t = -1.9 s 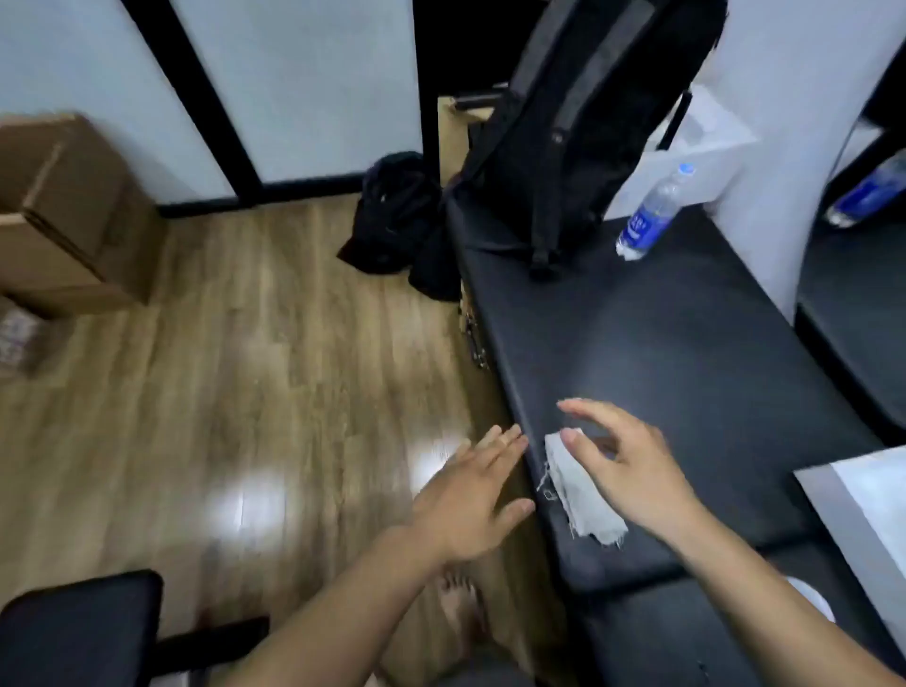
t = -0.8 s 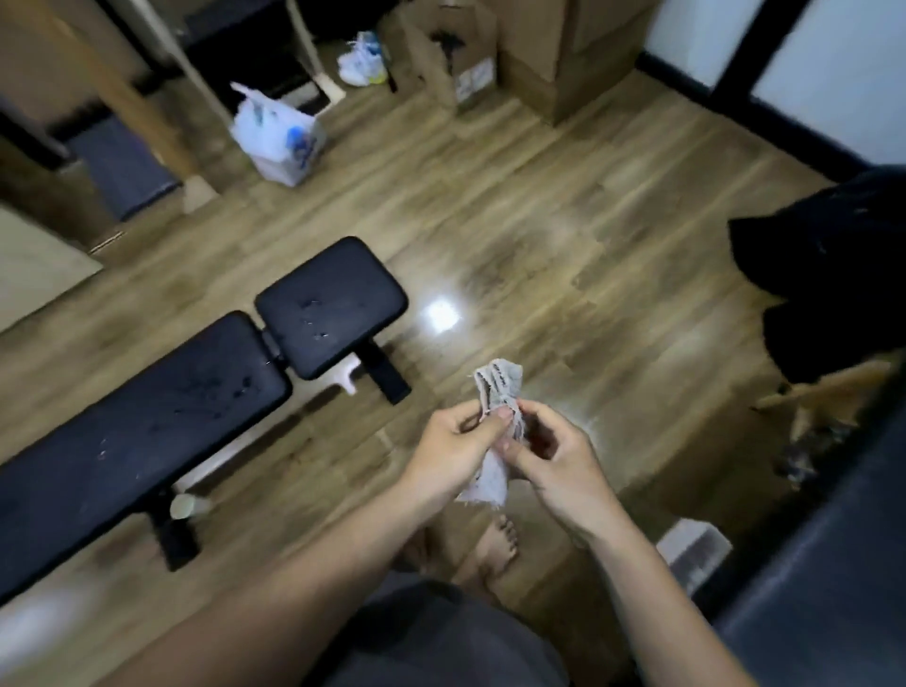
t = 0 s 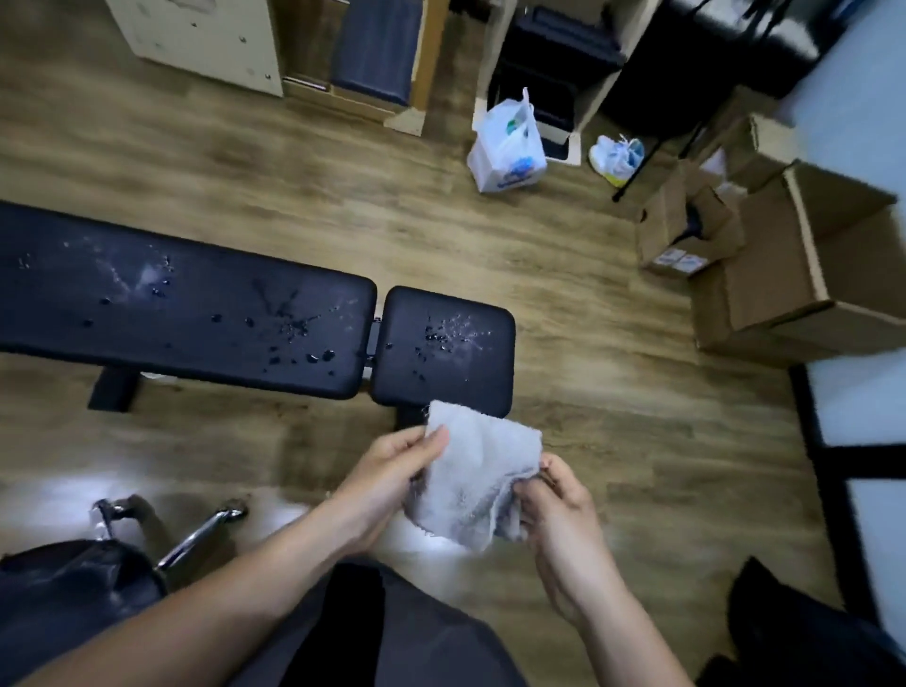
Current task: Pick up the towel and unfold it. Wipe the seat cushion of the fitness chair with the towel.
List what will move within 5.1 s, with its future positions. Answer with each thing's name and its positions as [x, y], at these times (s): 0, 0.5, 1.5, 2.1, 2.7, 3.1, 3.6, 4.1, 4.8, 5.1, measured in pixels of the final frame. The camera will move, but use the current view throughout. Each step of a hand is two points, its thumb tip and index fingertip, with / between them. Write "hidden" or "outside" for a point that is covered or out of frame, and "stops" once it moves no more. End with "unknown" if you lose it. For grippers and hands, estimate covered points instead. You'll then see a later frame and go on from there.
small white towel: [474, 475] [380, 375] [472, 373] [450, 364] [480, 368] [485, 368] [495, 324] [500, 331] [498, 341] [499, 342]
left hand: [450, 433]/[461, 447] [354, 383]/[357, 352] [455, 361]/[459, 358] [441, 354]/[445, 354] [466, 358]/[465, 353] [489, 379]/[478, 358] [492, 340]/[489, 322] [497, 345]/[496, 325] [501, 349]/[500, 334] [499, 359]/[499, 343]
right hand: [513, 482]/[501, 469] [418, 366]/[406, 358] [498, 387]/[491, 382] [514, 322]/[514, 325] [509, 345]/[504, 353] [514, 333]/[510, 342] [512, 333]/[508, 348] [514, 333]/[511, 347] [514, 335]/[503, 341] [514, 334]/[502, 342]

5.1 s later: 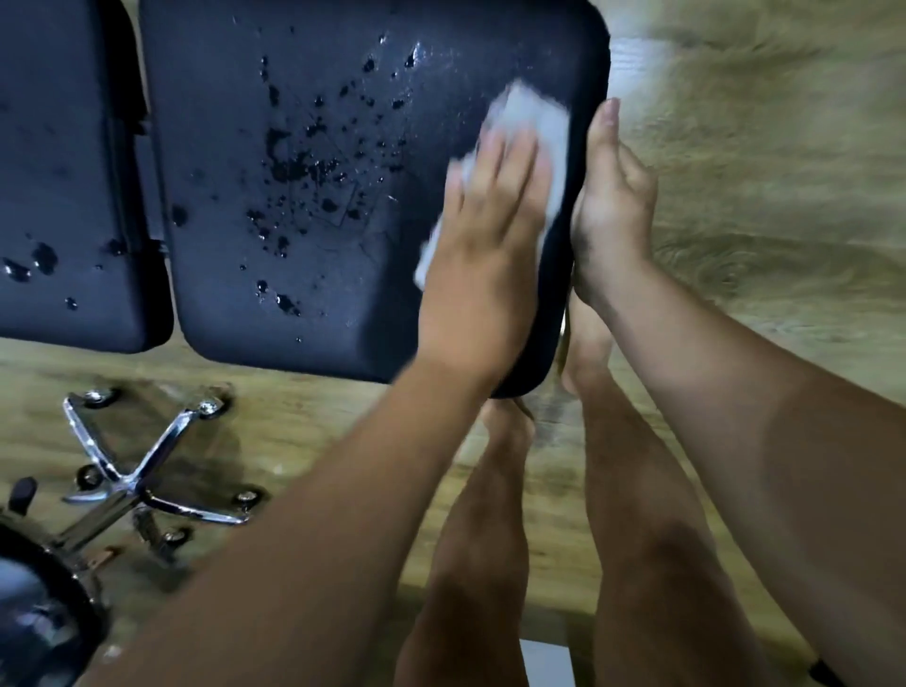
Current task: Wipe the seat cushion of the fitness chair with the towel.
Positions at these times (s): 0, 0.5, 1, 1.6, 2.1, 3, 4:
small white towel: [512, 163] [570, 15] [515, 172] [504, 276] [477, 286] [494, 202] [428, 40]
left hand: [513, 229]/[528, 156] [536, 69]/outside [516, 210]/[523, 116] [494, 340]/[520, 257] [479, 366]/[496, 276] [513, 265]/[519, 177] [442, 129]/[455, 19]
right hand: [597, 105]/[551, 145] [590, 108]/[565, 136] [589, 113]/[567, 156] [593, 128]/[575, 123] [569, 163]/[589, 137] [565, 158]/[589, 122] [565, 162]/[589, 114]

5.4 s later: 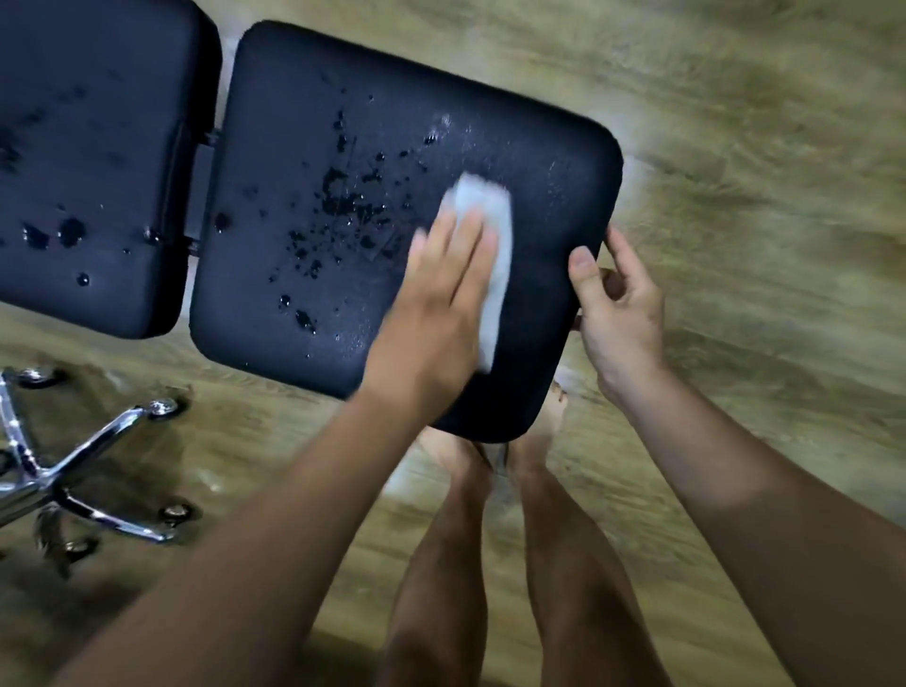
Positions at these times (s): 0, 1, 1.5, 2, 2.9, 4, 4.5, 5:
small white towel: [478, 255] [502, 250] [517, 352] [423, 344] [327, 354] [339, 188] [306, 89] [239, 296]
left hand: [461, 305]/[476, 227] [460, 296]/[478, 248] [474, 354]/[508, 304] [383, 358]/[407, 312] [329, 394]/[329, 344] [331, 237]/[342, 201] [309, 123]/[315, 66] [250, 319]/[248, 291]
right hand: [577, 249]/[602, 218] [569, 252]/[587, 231] [576, 253]/[591, 221] [583, 252]/[595, 221] [414, 220]/[440, 141] stops

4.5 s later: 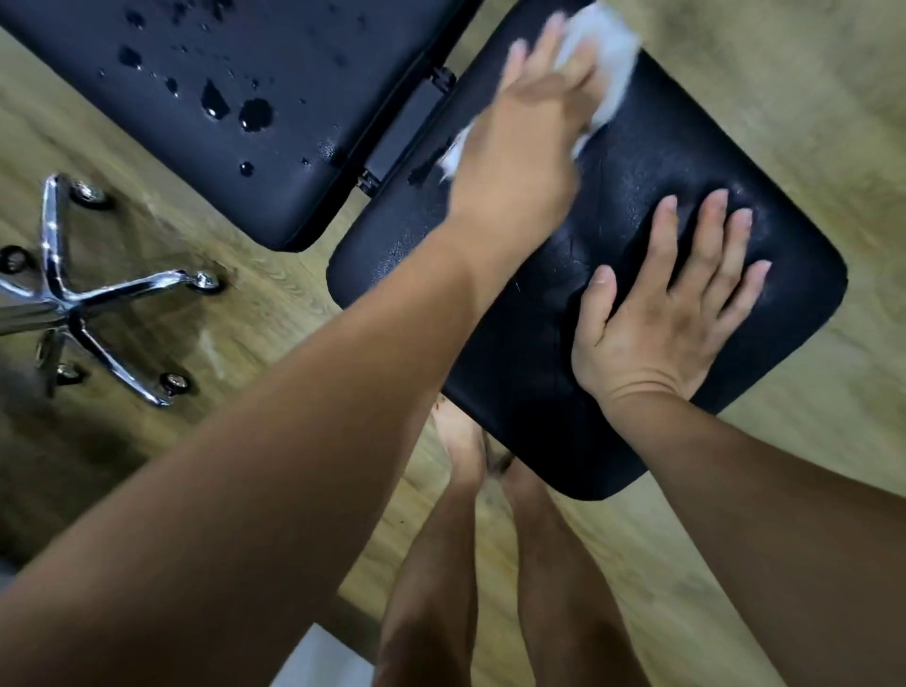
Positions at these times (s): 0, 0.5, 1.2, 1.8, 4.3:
small white towel: [573, 78] [398, 256] [362, 239] [399, 245] hidden
left hand: [557, 115]/[594, 57] [402, 285]/[406, 254] [396, 263]/[396, 223] [405, 276]/[401, 245] unknown

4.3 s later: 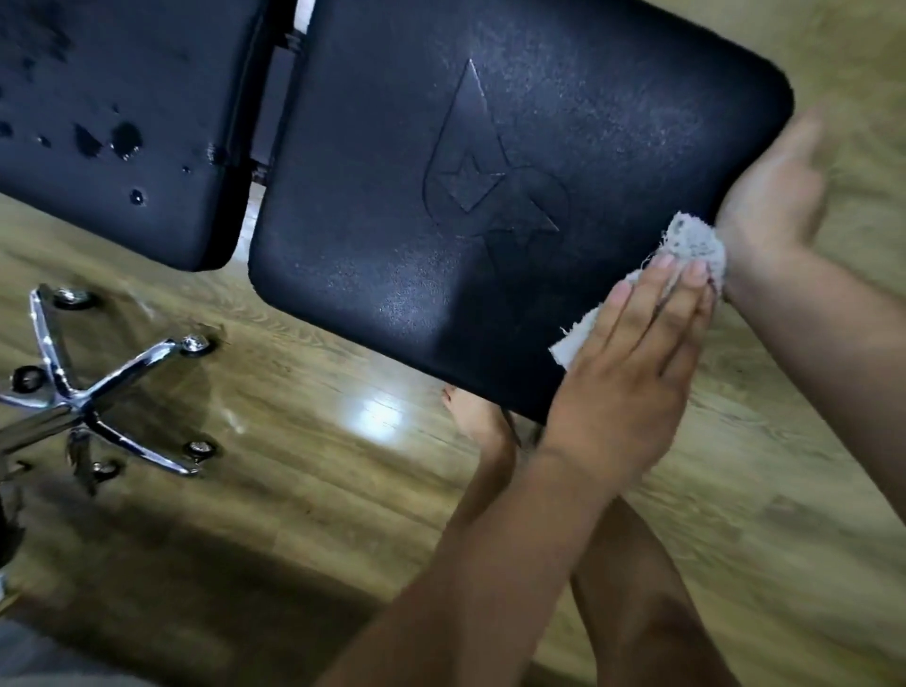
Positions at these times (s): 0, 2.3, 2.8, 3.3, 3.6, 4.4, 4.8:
small white towel: hidden hidden [520, 404] [379, 228] [601, 420] [891, 124] [593, 580]

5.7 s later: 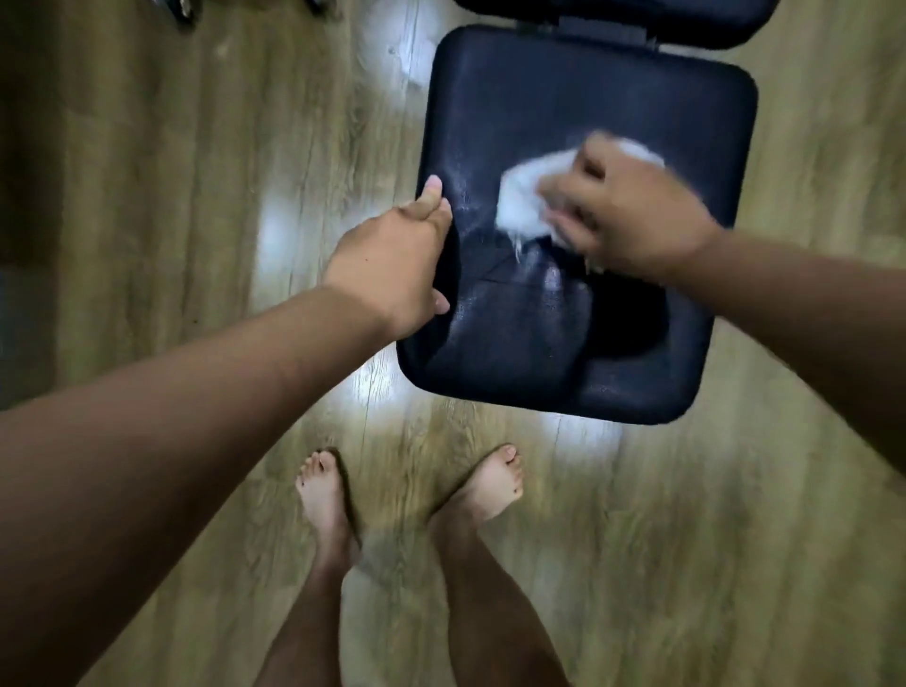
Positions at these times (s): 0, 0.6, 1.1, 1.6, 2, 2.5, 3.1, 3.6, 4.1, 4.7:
small white towel: [559, 191] [557, 229] [558, 21] [725, 57] [657, 48] [705, 358] [699, 364] [582, 403] [731, 191] [499, 70]
left hand: [440, 296]/[443, 187] [433, 291]/[444, 191] [474, 298]/[509, 168] [539, 268]/[584, 123] [560, 243]/[622, 101] [571, 232]/[670, 101] [584, 237]/[669, 102] [572, 233]/[676, 91] [579, 220]/[668, 80] [472, 1]/outside
right hand: [555, 187]/[560, 169] [561, 225]/[555, 198] [543, 34]/[549, 20] [711, 47]/[714, 47] [671, 47]/[673, 49] [707, 360]/[710, 341] [704, 372]/[697, 359] [571, 420]/[603, 402] [728, 206]/[729, 189] [476, 90]/[460, 78]

